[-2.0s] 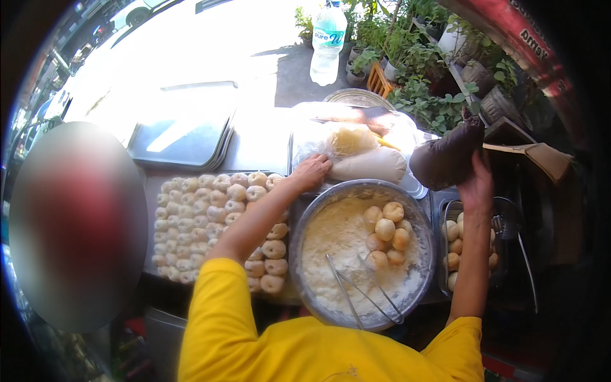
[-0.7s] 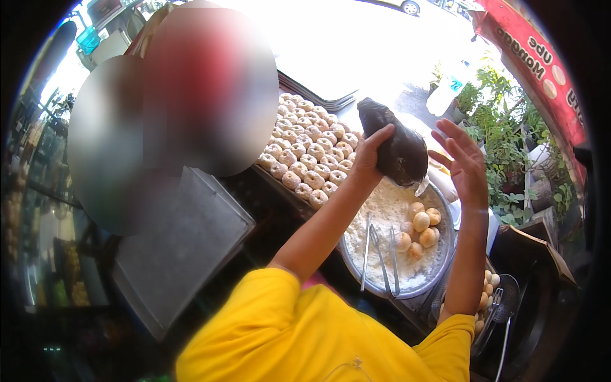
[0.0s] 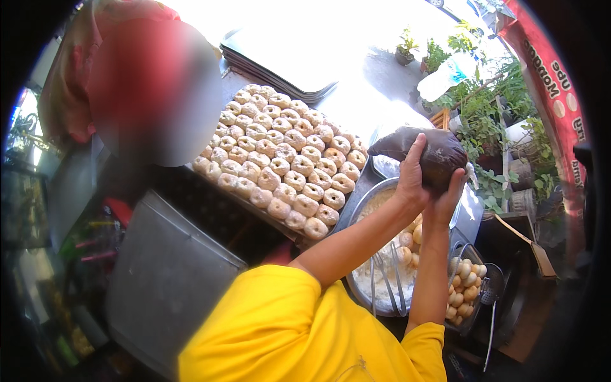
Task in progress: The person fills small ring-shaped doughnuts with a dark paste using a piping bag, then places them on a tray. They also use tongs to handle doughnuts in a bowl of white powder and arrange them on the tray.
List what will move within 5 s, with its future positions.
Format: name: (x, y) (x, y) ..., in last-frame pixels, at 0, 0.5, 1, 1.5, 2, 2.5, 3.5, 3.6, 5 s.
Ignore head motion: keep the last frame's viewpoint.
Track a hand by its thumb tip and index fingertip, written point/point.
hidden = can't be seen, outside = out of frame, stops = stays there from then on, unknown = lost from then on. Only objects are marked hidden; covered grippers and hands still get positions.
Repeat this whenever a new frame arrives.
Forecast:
piping bag of dark paste: (428, 155) (420, 140) (415, 128) (409, 113) (403, 105) (397, 105) (401, 112) (401, 112) (406, 126)
left hand: (419, 136)/(439, 137) (407, 122)/(427, 125) (392, 115)/(419, 122) (410, 74)/(418, 92) (403, 72)/(412, 92) (392, 75)/(407, 88) (403, 83)/(412, 95) (403, 82)/(412, 95) (410, 95)/(417, 106)
right hand: (462, 171)/(461, 153) (469, 146)/(453, 132) (470, 115)/(452, 111) (457, 77)/(442, 83) (432, 65)/(424, 79) (418, 66)/(412, 81) (424, 70)/(418, 85) (425, 69)/(418, 85) (435, 83)/(427, 100)

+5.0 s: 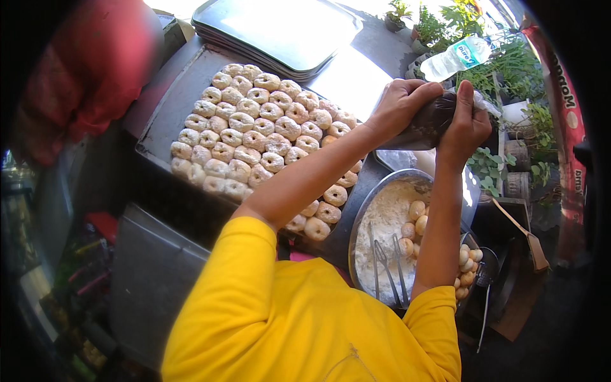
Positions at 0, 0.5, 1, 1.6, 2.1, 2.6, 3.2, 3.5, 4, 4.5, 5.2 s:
piping bag of dark paste: (424, 123) (412, 132) (418, 135) (415, 142) (390, 147) (411, 154) (377, 173) (390, 175) (375, 192) (371, 195) (366, 219)
left hand: (433, 89)/(436, 99) (417, 95)/(418, 110) (428, 100)/(426, 110) (418, 105)/(417, 116) (388, 107)/(397, 121) (412, 112)/(418, 123) (371, 132)/(383, 138) (387, 132)/(397, 139) (367, 151)/(379, 156) (365, 156)/(377, 160) (354, 182)/(367, 181)
right hand: (467, 83)/(450, 96) (452, 90)/(436, 103) (459, 93)/(444, 103) (461, 97)/(442, 111) (425, 99)/(415, 118) (460, 106)/(439, 124) (410, 124)/(401, 140) (433, 125)/(416, 144) (411, 144)/(396, 156) (410, 148)/(394, 157) (405, 174)/(385, 184)

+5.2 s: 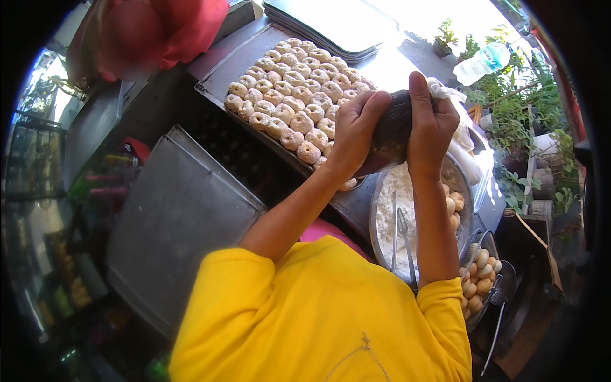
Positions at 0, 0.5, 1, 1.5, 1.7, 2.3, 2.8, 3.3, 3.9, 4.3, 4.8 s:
piping bag of dark paste: (390, 131) (391, 134) (399, 132) (353, 131) (346, 134) (363, 124) (365, 114) (375, 110) (389, 89) (383, 98) (401, 88)
left hand: (379, 94)/(392, 107) (380, 96)/(392, 113) (389, 91)/(401, 106) (337, 94)/(352, 108) (328, 97)/(343, 110) (345, 83)/(361, 97) (351, 76)/(366, 91) (363, 74)/(376, 90) (377, 53)/(390, 72) (375, 63)/(387, 79) (393, 51)/(405, 69)
right hand: (416, 77)/(405, 99) (415, 81)/(406, 103) (430, 78)/(417, 96) (367, 79)/(365, 97) (355, 81)/(356, 98) (382, 69)/(374, 92) (380, 62)/(380, 81) (397, 59)/(389, 79) (415, 42)/(406, 54) (404, 54)/(400, 74) (431, 41)/(424, 54)

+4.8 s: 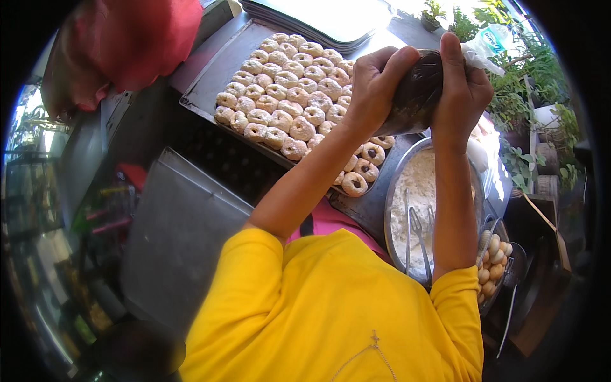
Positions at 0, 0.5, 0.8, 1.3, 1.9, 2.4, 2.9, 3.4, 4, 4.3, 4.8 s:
piping bag of dark paste: (414, 93) (400, 94) (417, 89) (429, 72) (420, 78) (431, 63) (415, 69) (430, 62) (418, 57) (429, 53) (437, 42)
left hand: (405, 50)/(416, 68) (396, 58)/(404, 74) (411, 52)/(418, 71) (426, 38)/(429, 56) (413, 47)/(419, 65) (427, 30)/(432, 49) (410, 41)/(419, 57) (426, 34)/(433, 51) (416, 29)/(423, 45) (423, 24)/(431, 40) (432, 11)/(440, 30)
right hand: (449, 40)/(438, 52) (426, 48)/(419, 68) (447, 44)/(438, 60) (459, 32)/(451, 47) (443, 39)/(434, 50) (461, 26)/(452, 43) (438, 32)/(432, 51) (454, 26)/(445, 40) (439, 20)/(434, 36) (452, 20)/(445, 34) (460, 9)/(455, 21)

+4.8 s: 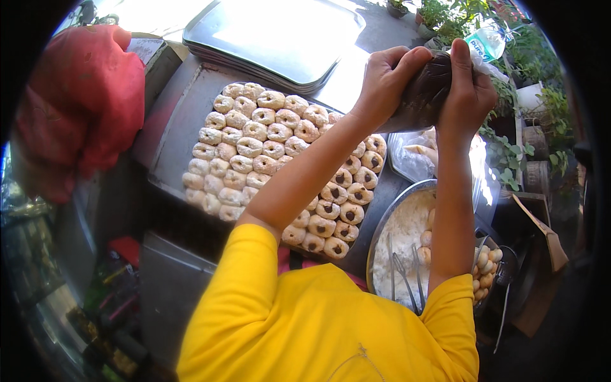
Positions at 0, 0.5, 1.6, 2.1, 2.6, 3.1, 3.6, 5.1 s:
piping bag of dark paste: (423, 93) (404, 87) (386, 72) (396, 72) (380, 75) (312, 97) (327, 92) (354, 126)
left hand: (419, 51)/(426, 69) (400, 49)/(409, 66) (376, 29)/(388, 45) (389, 31)/(399, 50) (359, 33)/(373, 53) (276, 74)/(309, 86) (288, 60)/(324, 71) (334, 86)/(351, 101)
right hand: (458, 45)/(448, 57) (430, 41)/(423, 58) (409, 19)/(402, 30) (426, 23)/(417, 34) (405, 12)/(396, 27) (299, 51)/(310, 58) (323, 27)/(333, 51) (375, 68)/(368, 90)

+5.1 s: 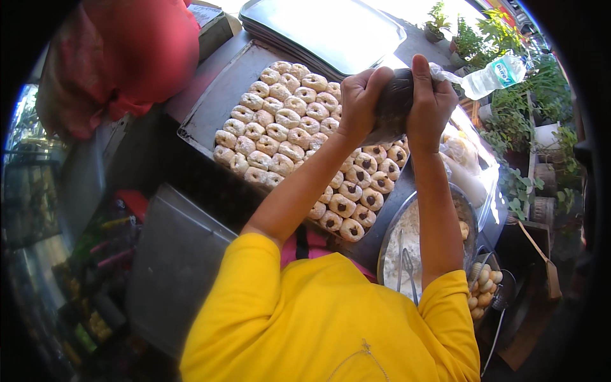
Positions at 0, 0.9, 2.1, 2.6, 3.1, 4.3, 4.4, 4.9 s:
piping bag of dark paste: (392, 105) (382, 119) (381, 139) (393, 146) (374, 155) (336, 189) (339, 191) (338, 197)
left hand: (381, 68)/(391, 87) (366, 80)/(378, 101) (365, 98)/(377, 119) (374, 99)/(384, 120) (357, 113)/(371, 130) (285, 153)/(317, 149) (290, 156)/(321, 149) (316, 157)/(340, 152)
right hand: (418, 58)/(408, 77) (407, 69)/(397, 87) (411, 89)/(399, 109) (440, 92)/(419, 103) (407, 103)/(392, 116) (328, 171)/(317, 142) (341, 162)/(320, 148) (370, 137)/(347, 152)

